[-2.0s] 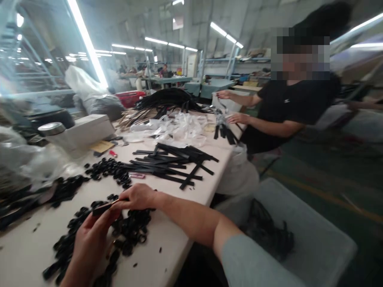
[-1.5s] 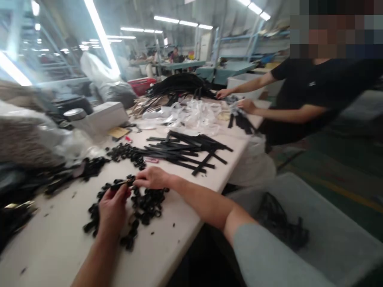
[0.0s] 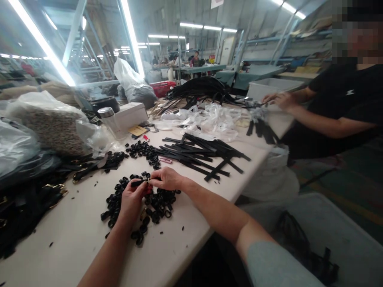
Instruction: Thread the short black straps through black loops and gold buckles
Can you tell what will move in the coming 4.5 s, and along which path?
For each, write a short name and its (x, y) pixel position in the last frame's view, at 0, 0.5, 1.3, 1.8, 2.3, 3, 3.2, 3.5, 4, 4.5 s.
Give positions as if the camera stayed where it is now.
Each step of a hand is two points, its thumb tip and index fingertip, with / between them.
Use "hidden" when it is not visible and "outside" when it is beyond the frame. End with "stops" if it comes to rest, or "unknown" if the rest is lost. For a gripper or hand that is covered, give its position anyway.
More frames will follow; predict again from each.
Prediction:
short black strap with gold buckle: (139, 183) (140, 182) (145, 182) (150, 185) (148, 175) (140, 165) (140, 163) (145, 152) (154, 145) (152, 148)
right hand: (151, 183)/(153, 185) (149, 186)/(150, 183) (151, 181)/(157, 182) (152, 176)/(161, 179) (152, 174)/(155, 176) (142, 182)/(140, 180) (143, 181)/(142, 181) (152, 169)/(153, 172) (162, 159)/(163, 162) (161, 159)/(161, 161)

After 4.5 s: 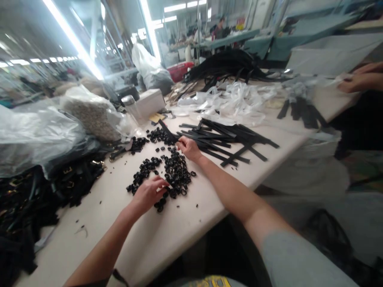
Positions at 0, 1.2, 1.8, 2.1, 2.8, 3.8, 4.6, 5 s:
short black strap with gold buckle: (168, 132) (154, 151) (157, 154) (156, 151) (155, 145) (165, 133) (165, 135) (167, 132)
left hand: (166, 189)/(169, 188) (161, 159)/(158, 157) (165, 162)/(164, 158) (165, 161)/(163, 159) (163, 159)/(162, 158) (165, 184)/(162, 184) (169, 180)/(169, 180) (192, 174)/(194, 176)
right hand: (177, 143)/(178, 145) (167, 160)/(168, 162) (170, 162)/(171, 164) (170, 161)/(169, 163) (168, 156)/(169, 158) (177, 146)/(175, 145) stops

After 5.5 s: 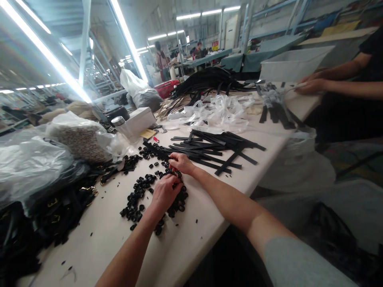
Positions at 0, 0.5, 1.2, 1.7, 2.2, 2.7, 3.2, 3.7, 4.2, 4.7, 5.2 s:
short black strap with gold buckle: (157, 151) (148, 168) (140, 184) (143, 183) (141, 189) (141, 189) (145, 186) (160, 150) (155, 148) (111, 172) (121, 199)
left hand: (180, 184)/(180, 186) (162, 174)/(160, 168) (157, 178)/(156, 177) (160, 177)/(158, 177) (160, 177)/(160, 177) (158, 177)/(157, 180) (159, 176)/(158, 176) (157, 166)/(153, 166) (169, 156)/(170, 152) (125, 182)/(128, 180) (132, 210)/(135, 207)
right hand: (169, 162)/(168, 162) (162, 173)/(162, 176) (164, 178)/(159, 176) (164, 179)/(163, 179) (163, 178)/(158, 179) (162, 178)/(158, 178) (162, 177)/(160, 179) (171, 157)/(170, 160) (167, 155)/(167, 159) (172, 161)/(176, 165) (172, 159)/(171, 160)

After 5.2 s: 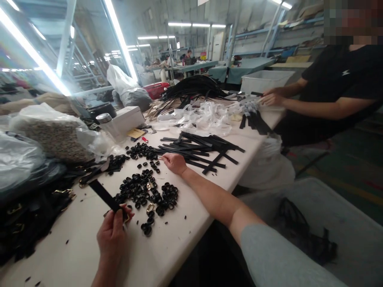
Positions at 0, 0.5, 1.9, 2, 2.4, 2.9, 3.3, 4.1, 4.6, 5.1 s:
short black strap with gold buckle: (108, 199) (109, 192) (190, 190) (195, 190) (193, 191) (191, 192) (192, 189) (197, 193) stops
pink thread snips: hidden (163, 155) (255, 216) (250, 208) (228, 190) (211, 185) (202, 183) (215, 182) (214, 185) (215, 187)
left hand: (120, 210)/(122, 207) (120, 209)/(128, 202) (192, 203)/(192, 189) (194, 202)/(195, 188) (190, 201)/(192, 188) (189, 201)/(191, 188) (190, 200)/(193, 193) (191, 201)/(195, 191) (190, 203)/(196, 193) (188, 202)/(196, 195)
right hand: (162, 159)/(161, 160) (165, 160)/(164, 158) (253, 223)/(245, 217) (247, 213)/(238, 207) (231, 189)/(220, 191) (212, 186)/(210, 189) (199, 186)/(199, 191) (216, 187)/(219, 188) (213, 189)/(217, 190) (214, 190)/(217, 190)

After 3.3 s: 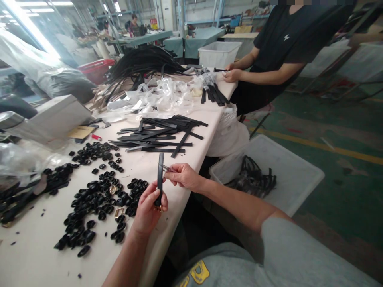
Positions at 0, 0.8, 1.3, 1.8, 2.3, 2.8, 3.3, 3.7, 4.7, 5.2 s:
short black strap with gold buckle: (160, 179) (167, 180) (168, 181) (166, 183) (164, 186) (163, 187) (165, 184) (164, 183) (168, 184) (164, 179)
pink thread snips: (168, 169) (181, 164) (181, 167) (182, 168) (178, 172) (177, 173) (187, 159) (188, 154) (176, 161) (174, 167)
right hand: (165, 174)/(168, 177) (183, 168)/(187, 168) (180, 171)/(186, 170) (182, 172)/(186, 171) (178, 176)/(181, 176) (177, 178)/(180, 178) (182, 170)/(180, 159) (185, 159)/(182, 153) (167, 160)/(168, 160) (174, 169)/(181, 171)

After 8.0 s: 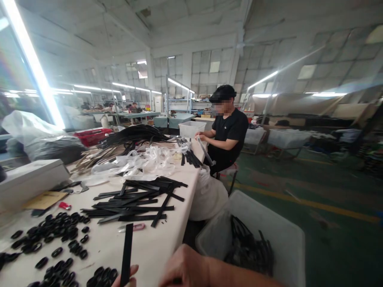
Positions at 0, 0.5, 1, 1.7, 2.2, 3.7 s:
short black strap with gold buckle: hidden outside outside outside outside (71, 272)
right hand: outside/(160, 285) outside/(137, 275) (83, 259)/(75, 266) (75, 266)/(62, 272) (66, 276)/(44, 283) outside

